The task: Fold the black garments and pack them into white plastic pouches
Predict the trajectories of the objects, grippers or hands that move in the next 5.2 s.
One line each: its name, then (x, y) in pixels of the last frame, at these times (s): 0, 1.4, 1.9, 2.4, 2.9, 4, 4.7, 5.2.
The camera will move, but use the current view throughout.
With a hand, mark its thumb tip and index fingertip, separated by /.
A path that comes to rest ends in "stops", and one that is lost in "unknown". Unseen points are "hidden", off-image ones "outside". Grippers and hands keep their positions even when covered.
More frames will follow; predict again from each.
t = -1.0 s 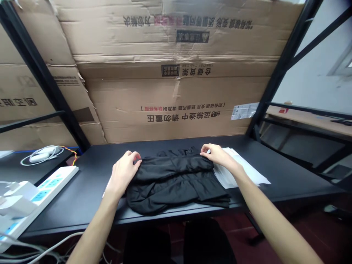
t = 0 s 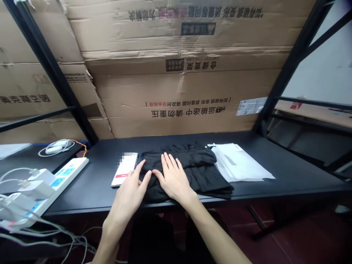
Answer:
black garment: (180, 160) (194, 155) (193, 159) (186, 163) (196, 155) (212, 157) (204, 152) (201, 149)
left hand: (150, 171)/(145, 161) (191, 169)/(197, 158) (178, 167)/(184, 161) (172, 172)/(174, 159) (190, 159)/(186, 147) (206, 168)/(206, 151) (200, 155)/(192, 145) (194, 151)/(185, 142)
right hand: (154, 171)/(162, 155) (193, 176)/(190, 161) (192, 177)/(198, 156) (189, 175)/(191, 160) (190, 175)/(190, 161) (222, 164)/(217, 162) (210, 151)/(213, 146) (206, 148)/(208, 142)

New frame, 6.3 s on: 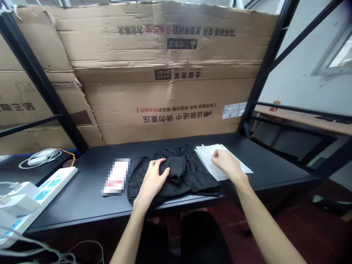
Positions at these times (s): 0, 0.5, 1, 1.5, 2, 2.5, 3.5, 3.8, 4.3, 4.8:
black garment: (174, 167) (173, 171) (173, 171) (176, 169) (176, 161) (173, 152) (189, 162) (195, 166) (192, 167) (190, 168)
white plastic pouch: (219, 158) (172, 149) (166, 152) (165, 151) (165, 151) (165, 151) (165, 151) (162, 153) (164, 149) (168, 152)
left hand: (167, 168)/(165, 160) (170, 148)/(173, 146) (163, 160)/(174, 156) (170, 178)/(175, 165) (171, 161)/(172, 159) (173, 153)/(173, 154) (175, 164)/(178, 160) (160, 163)/(163, 161) (160, 160)/(164, 158) (158, 162)/(164, 162)
right hand: (217, 158)/(214, 159) (176, 148)/(174, 149) (189, 159)/(182, 170) (193, 178)/(176, 184) (187, 171)/(175, 175) (179, 154)/(172, 155) (188, 156)/(185, 156) (195, 157)/(192, 157) (191, 162)/(188, 160) (188, 165)/(186, 163)

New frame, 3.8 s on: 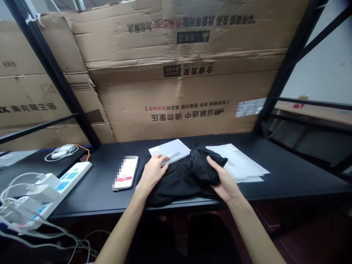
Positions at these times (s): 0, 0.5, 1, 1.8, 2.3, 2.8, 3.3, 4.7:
black garment: (205, 166) (201, 167) (199, 168) (188, 166) (187, 165) (184, 171) (184, 162) (179, 162)
left hand: (168, 161)/(170, 160) (168, 159)/(172, 157) (166, 160)/(172, 160) (167, 159)/(174, 153) (167, 158)/(172, 156) (166, 159)/(168, 159) (170, 160)/(172, 161) (171, 160)/(177, 157)
right hand: (205, 156)/(201, 157) (200, 161)/(197, 160) (197, 165)/(195, 162) (188, 162)/(186, 159) (186, 162)/(183, 158) (183, 168)/(182, 165) (185, 158)/(183, 154) (184, 162)/(180, 156)

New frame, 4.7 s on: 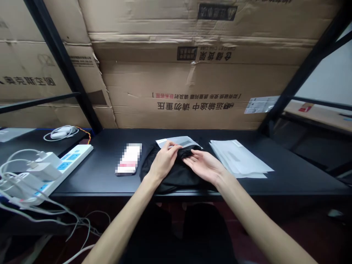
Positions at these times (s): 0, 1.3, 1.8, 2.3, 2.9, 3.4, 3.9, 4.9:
left hand: (177, 150)/(184, 147) (165, 161)/(168, 157) (166, 158)/(165, 161) (164, 158)/(163, 163) (161, 158)/(162, 163) (162, 159)/(162, 162) stops
right hand: (191, 153)/(187, 147) (186, 161)/(181, 157) (173, 159)/(172, 162) (180, 155)/(180, 158) (195, 149)/(195, 153) (197, 151)/(195, 148) (198, 152)/(192, 146) (200, 155)/(191, 146)

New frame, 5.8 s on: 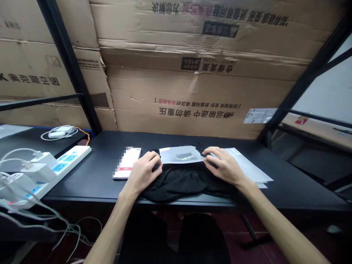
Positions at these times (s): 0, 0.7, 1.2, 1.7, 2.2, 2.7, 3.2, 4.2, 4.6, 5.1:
black garment: (181, 180) (181, 180) (181, 180) (181, 180) (200, 170) (198, 169) (201, 166) (197, 171) (197, 171) (191, 174)
white plastic pouch: (180, 154) (181, 149) (189, 131) (193, 139) stops
left hand: (160, 163)/(160, 166) (165, 165)/(167, 156) (170, 176)/(174, 163) (171, 171)/(174, 164) (174, 148)/(172, 145) (171, 147)/(173, 144) (170, 146)/(172, 145) (170, 166)/(172, 168) (166, 172)/(172, 171) (149, 196)/(150, 188)
right hand: (206, 161)/(205, 165) (194, 150)/(184, 146) (199, 135)/(192, 131) (196, 142)/(195, 140) (200, 149)/(203, 148) (201, 146)/(201, 145) (207, 145)/(209, 145) (214, 170)/(212, 171) (222, 171)/(220, 172) (227, 195)/(226, 194)

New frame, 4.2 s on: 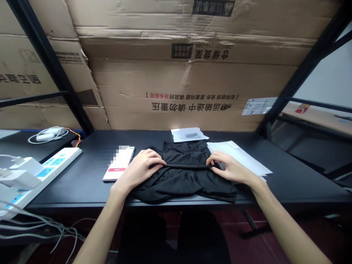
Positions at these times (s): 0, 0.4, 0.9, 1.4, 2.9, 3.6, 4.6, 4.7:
black garment: (184, 175) (185, 176) (182, 175) (181, 173) (183, 167) (179, 160) (177, 161) (180, 159)
left hand: (163, 165)/(166, 166) (158, 173)/(165, 170) (141, 198)/(142, 190) (137, 183)/(139, 178) (142, 170)/(143, 169) (145, 148)/(144, 153) (144, 170)/(142, 161) (145, 172)/(143, 161)
right hand: (210, 167)/(209, 167) (218, 168)/(216, 169) (223, 193)/(222, 192) (226, 177)/(224, 179) (227, 162)/(225, 161) (213, 146)/(213, 148) (161, 167)/(163, 149) (150, 173)/(155, 152)

